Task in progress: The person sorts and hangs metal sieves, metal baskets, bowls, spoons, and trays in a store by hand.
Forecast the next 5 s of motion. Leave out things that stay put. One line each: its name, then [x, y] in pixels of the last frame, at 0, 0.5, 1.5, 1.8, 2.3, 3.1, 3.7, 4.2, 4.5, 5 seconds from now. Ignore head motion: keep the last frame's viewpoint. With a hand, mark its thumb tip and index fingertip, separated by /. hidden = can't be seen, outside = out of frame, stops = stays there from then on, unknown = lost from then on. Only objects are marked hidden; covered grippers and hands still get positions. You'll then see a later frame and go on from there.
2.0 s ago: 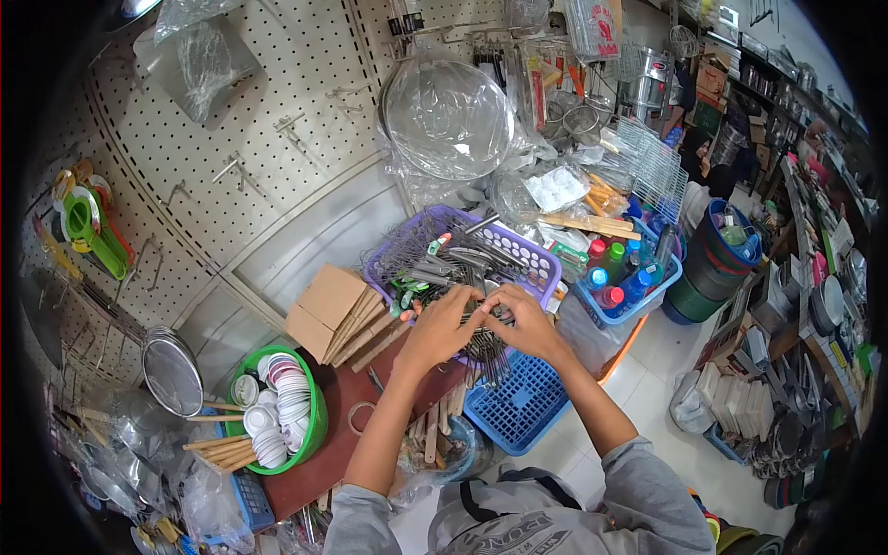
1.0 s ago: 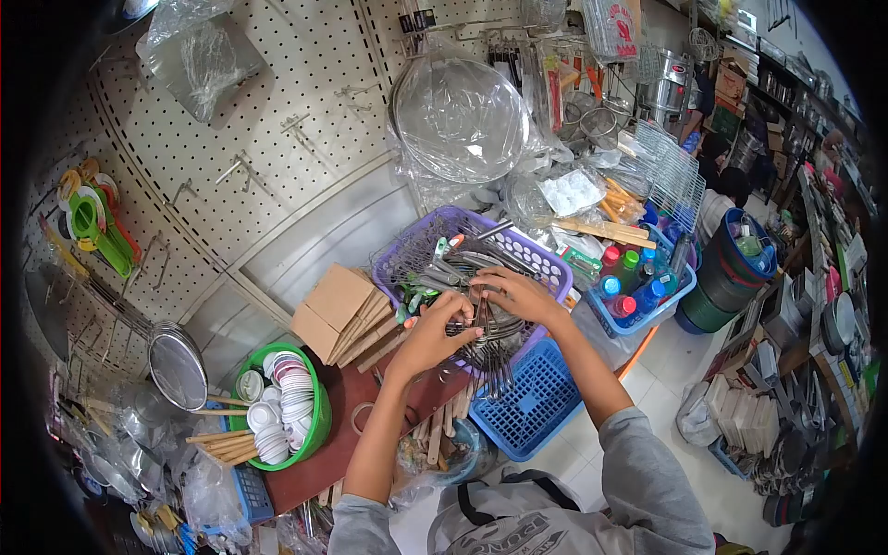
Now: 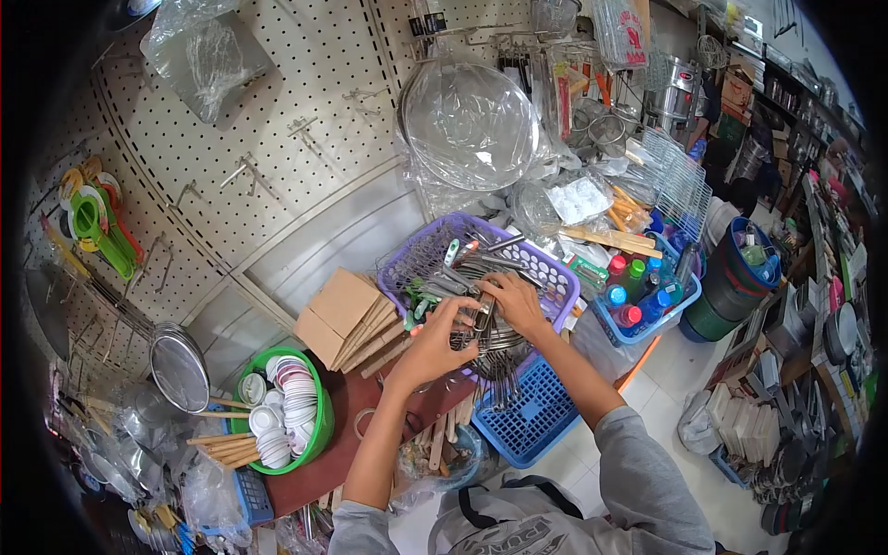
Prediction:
long-handled metal mesh sieve: [487, 298] [495, 297] [491, 300] [491, 306] [515, 272] [393, 349] [335, 450] [324, 477] [306, 481] [231, 459]
left hand: [475, 346]/[477, 304] [478, 344]/[472, 310] [481, 334]/[462, 319] [465, 346]/[468, 326] [414, 330]/[421, 319] [360, 391]/[352, 357] [306, 470]/[298, 457] [292, 493]/[286, 485] [277, 490]/[274, 483] [174, 443]/[164, 430]
right hand: [491, 294]/[475, 281] [498, 292]/[477, 277] [492, 301]/[456, 294] [491, 310]/[461, 295] [551, 286]/[544, 265] [414, 337]/[395, 317] [338, 449]/[322, 432] [293, 475]/[276, 457] [213, 448]/[189, 418] [147, 422]/[115, 383]

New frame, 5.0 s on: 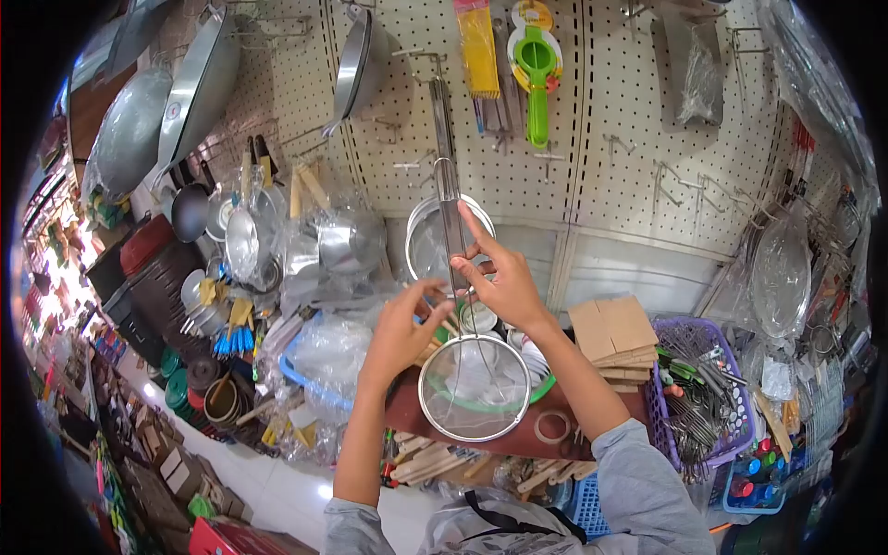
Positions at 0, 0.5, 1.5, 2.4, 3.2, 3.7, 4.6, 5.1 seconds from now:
long-handled metal mesh sieve: [473, 366] [440, 259] [449, 224] stops
left hand: [452, 309]/[445, 287] [417, 145]/[401, 104] [427, 128]/[424, 91] [450, 169]/[452, 154] [578, 357]/[582, 350] [687, 424]/[687, 417] [721, 422]/[724, 409] [717, 431]/[726, 412]
right hand: [454, 266]/[462, 202] [421, 167]/[427, 113] [440, 138]/[440, 91] [456, 190]/[455, 165] [574, 374]/[580, 347] [678, 447]/[686, 421] [715, 424]/[729, 405] [717, 430]/[728, 415]

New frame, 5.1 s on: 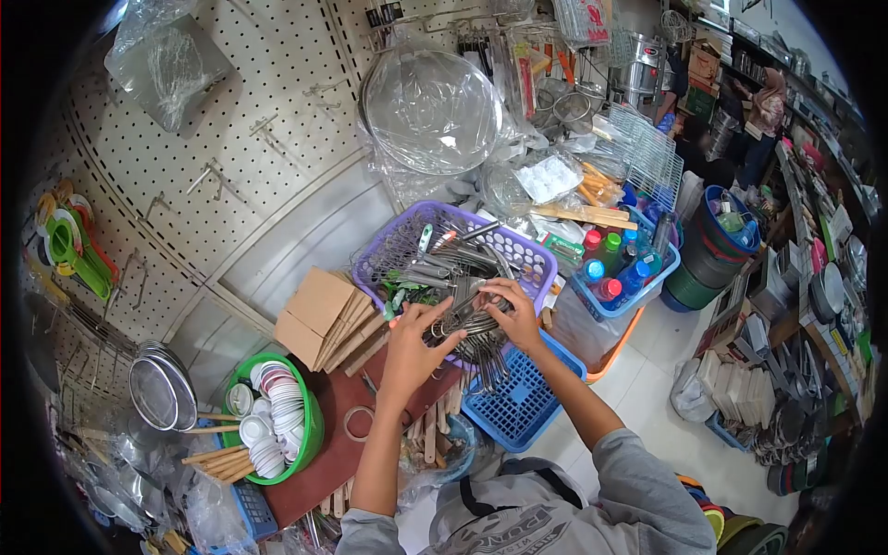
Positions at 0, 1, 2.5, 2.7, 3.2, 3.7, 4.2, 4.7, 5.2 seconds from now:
long-handled metal mesh sieve: [468, 302] [469, 298] [435, 318] [426, 302] [381, 272] [297, 377] [307, 448] [314, 475] [274, 484]
left hand: [459, 333]/[453, 305] [424, 316]/[415, 300] [368, 372]/[380, 351] [352, 386]/[373, 359] [266, 349]/[274, 326] [282, 412]/[262, 392] [278, 473]/[277, 466] [278, 496]/[282, 491] [241, 503]/[242, 494]
right hand: [485, 308]/[481, 287] [471, 313]/[462, 292] [423, 342]/[382, 344] [447, 325]/[406, 318] [387, 258]/[375, 242] [297, 363]/[287, 349] [308, 451]/[294, 432] [282, 471]/[271, 456] [176, 449]/[153, 420]

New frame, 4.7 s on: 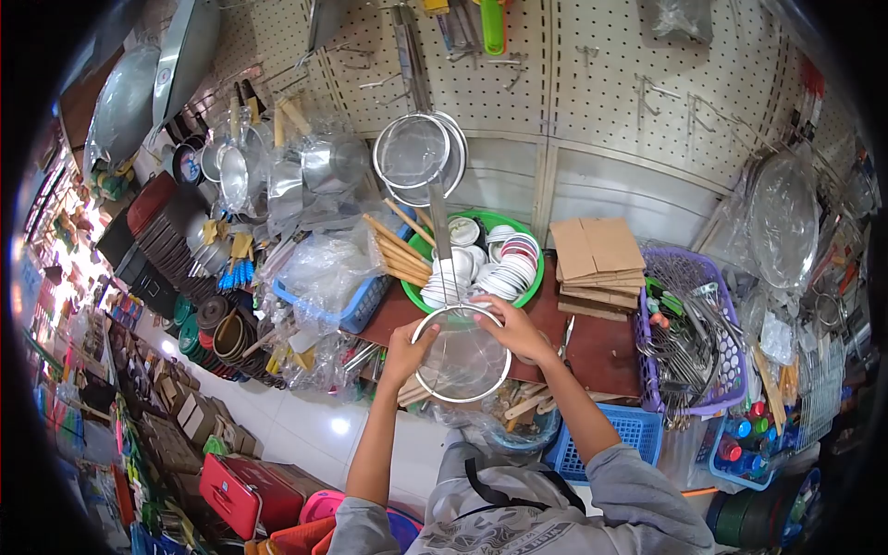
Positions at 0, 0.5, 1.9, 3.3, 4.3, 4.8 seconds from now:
long-handled metal mesh sieve: [459, 340] [432, 314] [408, 133] [418, 146] stops
left hand: [436, 328]/[439, 326] [404, 300]/[408, 295] [388, 35]/[380, 9] [415, 88]/[412, 60] [606, 301]/[604, 298] [692, 366]/[691, 358]
right hand: [474, 318]/[473, 299] [411, 207]/[417, 167] [398, 57]/[397, 15] [427, 107]/[429, 71] [588, 319]/[611, 285] [704, 381]/[710, 359]

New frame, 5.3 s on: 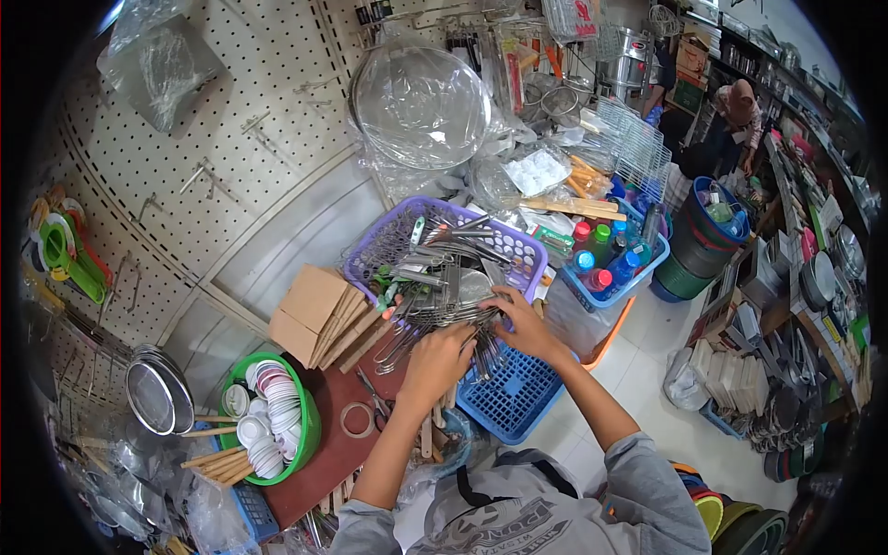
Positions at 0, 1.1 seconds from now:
long-handled metal mesh sieve: [470, 294] [503, 272]
left hand: [473, 347]/[472, 329] [446, 356]/[456, 329]
right hand: [495, 327]/[482, 306] [521, 297]/[518, 260]

